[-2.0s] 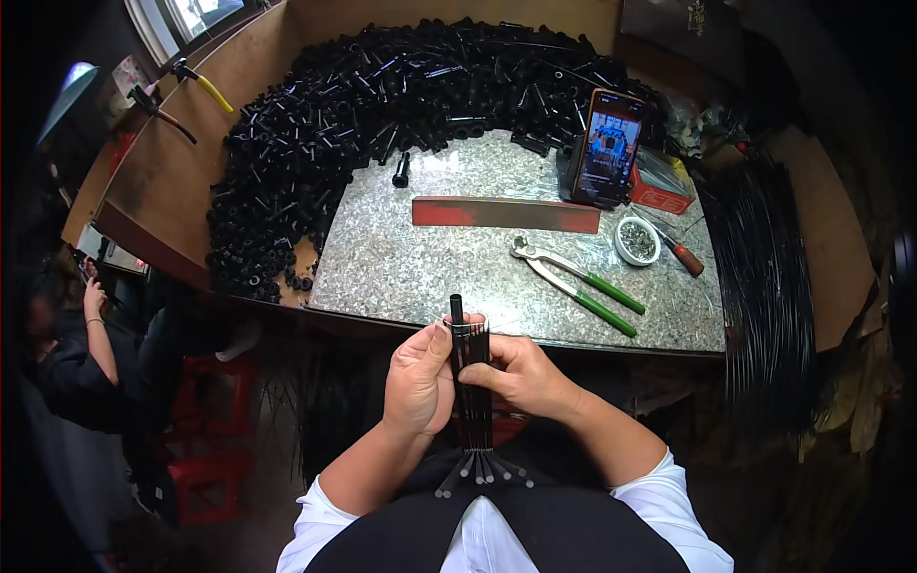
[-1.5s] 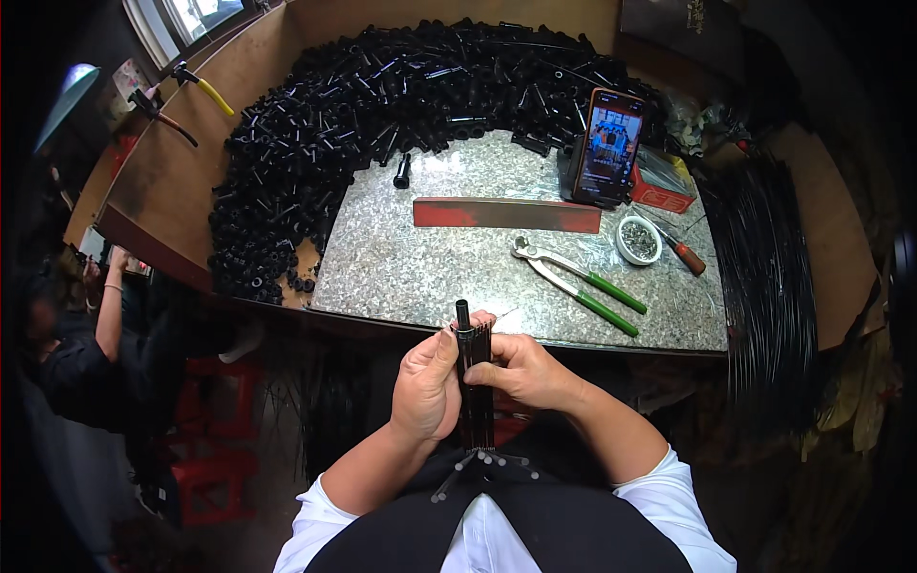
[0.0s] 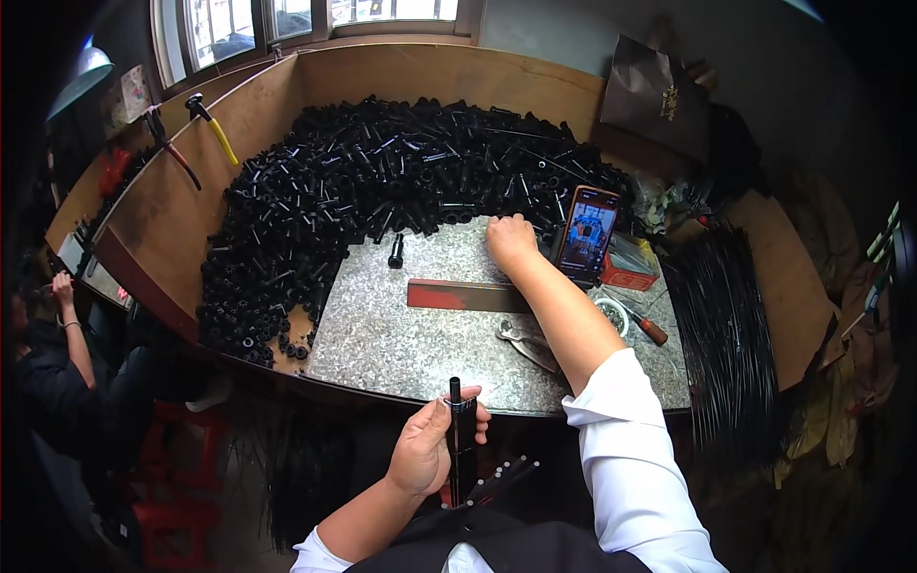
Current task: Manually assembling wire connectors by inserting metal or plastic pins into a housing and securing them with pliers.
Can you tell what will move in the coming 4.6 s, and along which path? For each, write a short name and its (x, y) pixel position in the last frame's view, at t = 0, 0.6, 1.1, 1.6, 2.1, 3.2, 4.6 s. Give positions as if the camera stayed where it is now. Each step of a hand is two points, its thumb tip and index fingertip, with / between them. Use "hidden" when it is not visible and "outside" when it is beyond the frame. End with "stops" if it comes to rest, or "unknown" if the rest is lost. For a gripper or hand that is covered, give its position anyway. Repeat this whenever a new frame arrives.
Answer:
bundle of black umbrella ribs: (461, 444) (471, 443) (482, 440) (481, 447) (467, 452) (462, 454) (439, 450)
black plastic runner sleeve: hidden (476, 353) (485, 361) (475, 374) (469, 367) (458, 370) (424, 381)
left hand: (441, 401)/(477, 389) (459, 395)/(489, 385) (473, 402)/(506, 398) (470, 406)/(503, 406) (452, 399)/(487, 392) (443, 401)/(472, 388) (424, 415)/(448, 389)
right hand: (498, 235)/(499, 229) (462, 334)/(461, 327) (486, 367)/(472, 327) (479, 382)/(463, 343) (479, 415)/(464, 360) (463, 418)/(474, 424) (445, 437)/(452, 445)

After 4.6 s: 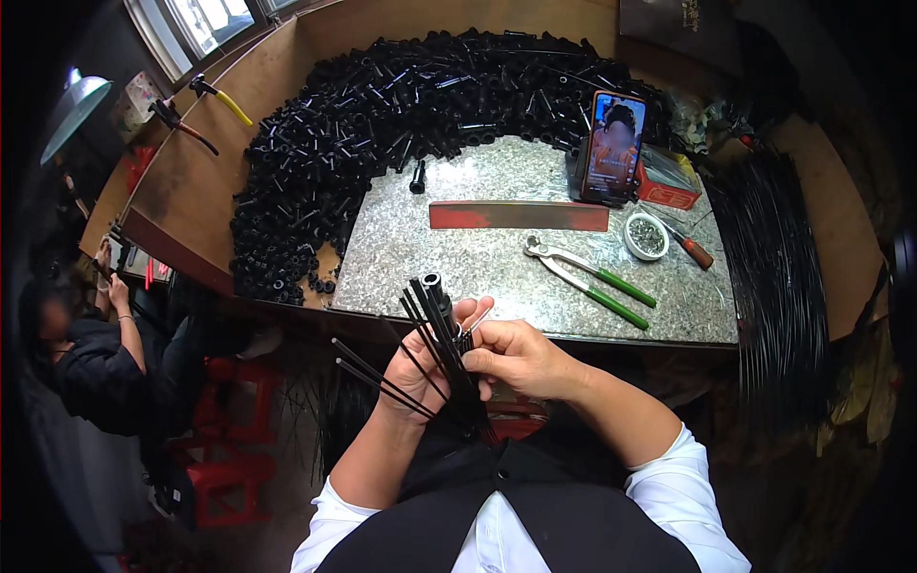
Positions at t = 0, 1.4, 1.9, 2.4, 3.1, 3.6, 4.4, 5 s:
bundle of black umbrella ribs: (456, 375) (383, 320) (378, 328) (385, 347) (372, 315) (363, 325) (364, 333) (359, 325)
black plastic runner sleeve: (438, 301) (373, 262) (364, 271) (379, 288) (350, 269) (339, 273) (343, 295) (344, 297)
left hand: (437, 337)/(466, 309) (391, 305)/(381, 292) (384, 310)/(370, 293) (389, 334)/(391, 302) (400, 304)/(365, 280) (378, 308)/(361, 289) (386, 325)/(360, 298) (400, 324)/(393, 313)
right hand: (461, 360)/(471, 371) (401, 324)/(419, 327) (398, 332)/(419, 333) (403, 343)/(423, 346) (394, 316)/(414, 327) (385, 329)/(395, 336) (387, 339)/(403, 339) (545, 315)/(556, 291)

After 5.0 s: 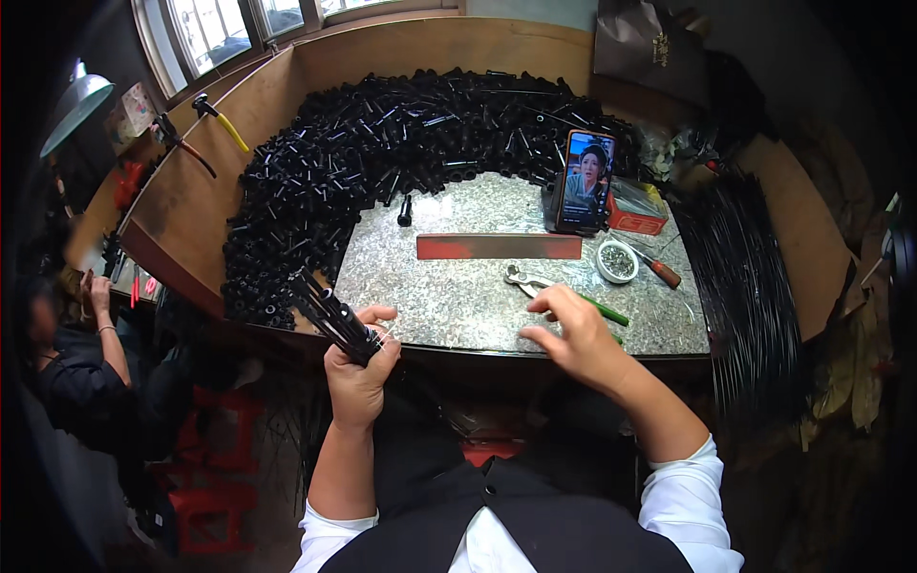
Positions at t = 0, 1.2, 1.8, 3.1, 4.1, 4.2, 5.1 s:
bundle of black umbrella ribs: (358, 344) (391, 361) (389, 361) (391, 357) (416, 365) stops
black plastic runner sleeve: (344, 318) (383, 336) (383, 339) (386, 335) (420, 347) stops
green-handled pincers: (556, 299) (505, 335) (500, 326) (479, 391) (503, 377) (502, 377) (512, 382)
left hand: (396, 343)/(389, 333) (438, 361)/(413, 352) (434, 387)/(407, 327) (423, 388)/(433, 356) (458, 402)/(445, 339) (461, 403)/(443, 339) (449, 412)/(441, 346)
right hand: (528, 334)/(537, 312) (540, 349)/(557, 339) (532, 323)/(538, 296) (509, 425)/(513, 398) (531, 404)/(510, 371) (531, 402)/(519, 376) (555, 393)/(544, 361)

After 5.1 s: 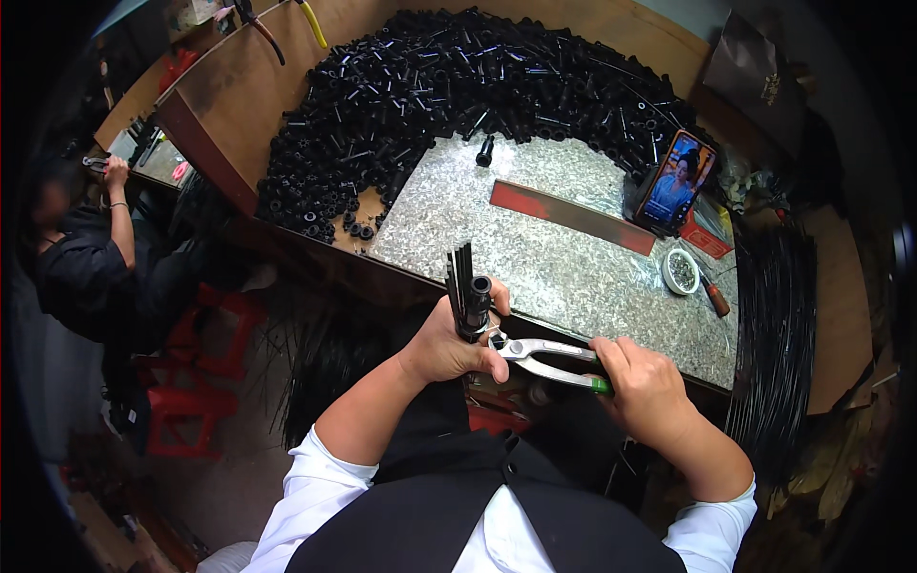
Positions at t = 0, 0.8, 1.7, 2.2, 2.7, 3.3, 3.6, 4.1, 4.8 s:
bundle of black umbrella ribs: (467, 322) (476, 326) (455, 293) (484, 303) (494, 305) (491, 301) (491, 311) (493, 347) (487, 319)
black plastic runner sleeve: (479, 301) (488, 313) (457, 270) (495, 284) (507, 288) (502, 286) (504, 287) (511, 344) (503, 305)
green-handled pincers: (556, 361) (548, 367) (611, 312) (616, 318) (599, 329) (603, 332) (594, 339) (580, 408) (580, 355)
left hand: (500, 380)/(500, 303) (514, 367)/(486, 325) (495, 334)/(475, 310) (532, 350)/(495, 319) (539, 354)/(505, 323) (541, 346)/(504, 325) (535, 354)/(508, 327) (522, 401)/(540, 348) (521, 366)/(528, 325)
right hand: (597, 385)/(599, 349) (584, 394)/(592, 361) (632, 349)/(656, 338) (645, 324)/(667, 310) (639, 330)/(658, 340) (651, 330)/(659, 355) (637, 350)/(653, 356) (600, 468)/(586, 428) (604, 392)/(627, 352)

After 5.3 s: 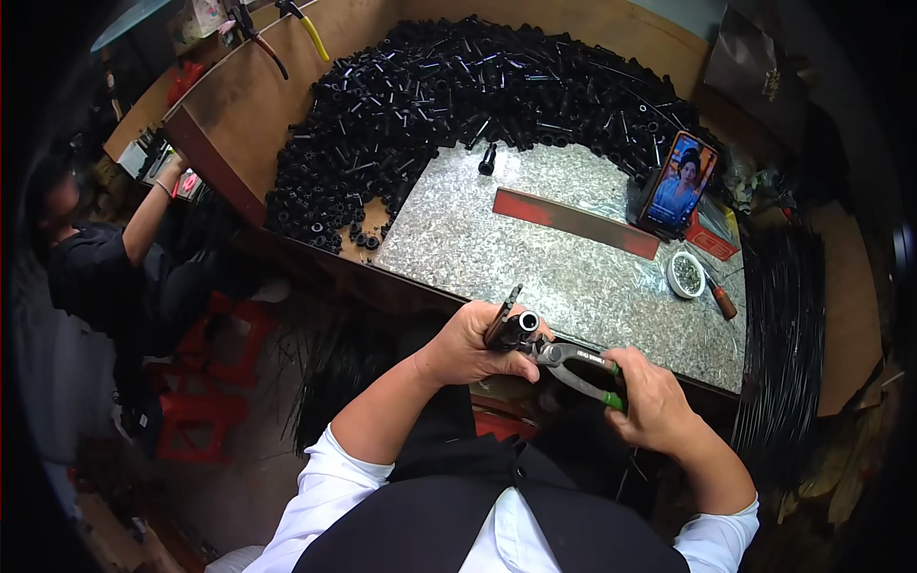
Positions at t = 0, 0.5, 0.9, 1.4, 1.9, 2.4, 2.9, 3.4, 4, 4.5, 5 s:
bundle of black umbrella ribs: (500, 334) (497, 331) (484, 329) (461, 327) (463, 327) (467, 324) (463, 323) (473, 328) (509, 340) (485, 348) (471, 338)
black plastic runner sleeve: (523, 328) (511, 318) (495, 310) (471, 316) (474, 321) (477, 319) (472, 317) (484, 319) (527, 325) (496, 340) (481, 331)
green-handled pincers: (585, 371) (570, 368) (557, 366) (670, 272) (656, 260) (654, 257) (659, 256) (662, 256) (608, 322) (588, 317) (550, 327)
left hand: (535, 383)/(543, 342) (535, 379)/(530, 345) (525, 369)/(524, 322) (504, 368)/(502, 311) (507, 372)/(507, 317) (510, 369)/(509, 318) (507, 366)/(504, 316) (516, 366)/(511, 314) (548, 382)/(538, 304) (531, 388)/(531, 310) (507, 379)/(513, 294)
right hand: (613, 407)/(607, 358) (601, 400)/(581, 368) (565, 395)/(573, 378) (693, 300)/(698, 292) (687, 284)/(688, 278) (689, 280)/(687, 274) (684, 280)/(691, 273) (657, 284)/(660, 281) (546, 343)/(545, 340) (544, 327)/(548, 320) (508, 350)/(509, 344)

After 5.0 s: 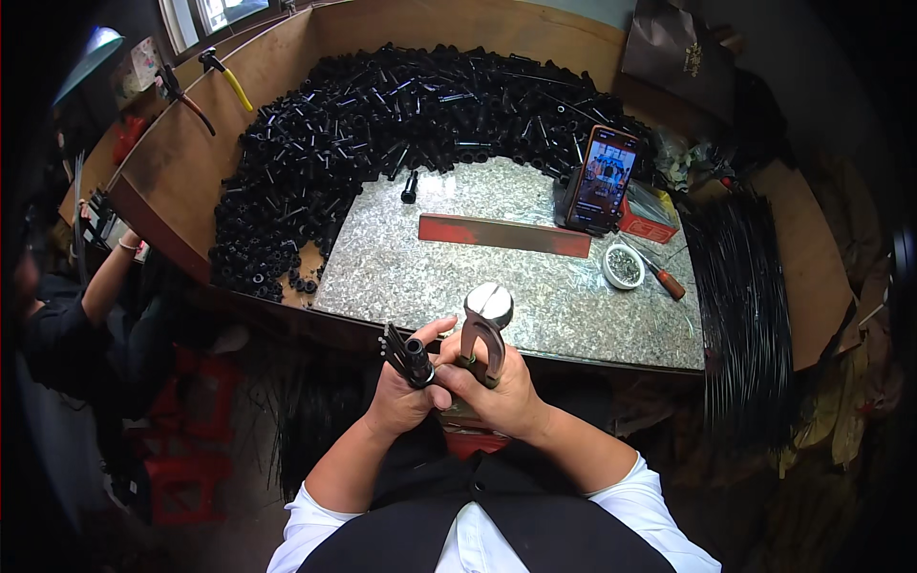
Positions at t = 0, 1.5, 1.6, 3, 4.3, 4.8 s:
bundle of black umbrella ribs: (408, 367) (393, 364) (389, 363) (402, 362) (349, 340) (399, 363)
black plastic runner sleeve: (417, 358) (398, 353) (394, 351) (407, 343) (330, 319) (245, 300)
green-handled pincers: (481, 344) (444, 337) (439, 327) (478, 377) (518, 322) (548, 312)
left hand: (447, 400)/(445, 317) (430, 404)/(437, 322) (428, 405)/(435, 321) (459, 400)/(449, 352) (387, 331)/(381, 340) (256, 280)/(290, 319)
right hand: (443, 373)/(445, 367) (425, 375)/(429, 366) (424, 374)/(426, 364) (520, 395)/(495, 346) (525, 355)/(528, 303) (470, 452)/(461, 389)

